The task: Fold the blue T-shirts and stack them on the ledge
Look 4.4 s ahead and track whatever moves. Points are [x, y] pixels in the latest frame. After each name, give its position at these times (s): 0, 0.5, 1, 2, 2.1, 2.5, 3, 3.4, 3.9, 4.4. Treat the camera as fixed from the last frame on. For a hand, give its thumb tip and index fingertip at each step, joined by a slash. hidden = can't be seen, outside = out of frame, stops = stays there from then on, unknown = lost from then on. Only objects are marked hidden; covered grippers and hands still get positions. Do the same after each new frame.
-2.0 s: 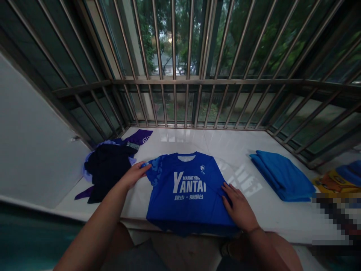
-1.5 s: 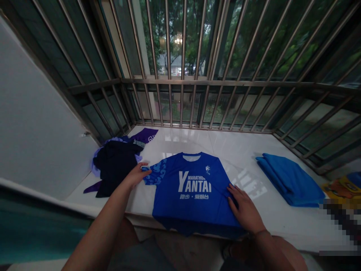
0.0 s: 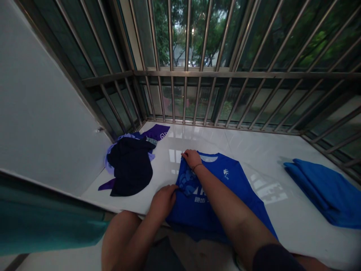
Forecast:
blue Yantai Marathon T-shirt: [208, 196] [208, 198] [208, 195] [215, 205] [215, 205] [213, 204] [215, 193] [215, 191] [214, 193] [214, 211]
left hand: [172, 194]/[178, 188] [170, 189]/[176, 182] [187, 155]/[182, 153] [178, 183]/[178, 178] [180, 173]/[180, 170] [190, 169]/[184, 168] [191, 142]/[190, 141] [179, 198]/[178, 194] [175, 223]/[168, 225] [166, 245]/[153, 257]
right hand: [182, 154]/[185, 155] [213, 167]/[213, 168] [234, 160]/[238, 158] [274, 202]/[264, 200] [266, 191]/[256, 189] [243, 181]/[242, 181] [244, 150]/[242, 149] [265, 218]/[260, 212] [267, 256]/[265, 253] outside

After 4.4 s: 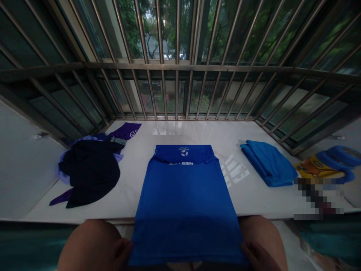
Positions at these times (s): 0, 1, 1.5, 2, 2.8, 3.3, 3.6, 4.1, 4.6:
blue Yantai Marathon T-shirt: [185, 197] [185, 181] [186, 178] [185, 181] [185, 182] [183, 177] [201, 177] [188, 177] [183, 177]
left hand: [132, 241]/[119, 256] [163, 144]/[161, 143] [155, 155]/[158, 155] [153, 200]/[156, 186] [148, 173]/[145, 179] [147, 167]/[145, 166] [144, 165]/[143, 167] [169, 160]/[173, 166] [170, 159]/[170, 157]
right hand: [240, 238]/[243, 252] [207, 143]/[207, 142] [218, 159]/[216, 157] [217, 199]/[215, 187] [225, 176]/[230, 182] [217, 178]/[224, 181] [233, 169]/[237, 177] [173, 178]/[170, 177] [169, 206]/[163, 196]

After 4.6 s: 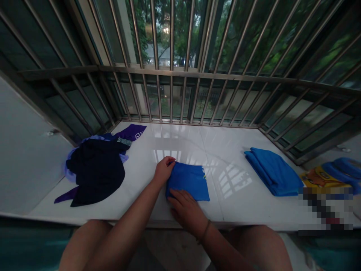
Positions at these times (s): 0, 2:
blue Yantai Marathon T-shirt: [188, 181] [278, 164]
left hand: [175, 162]/[175, 160] [169, 185]/[170, 186]

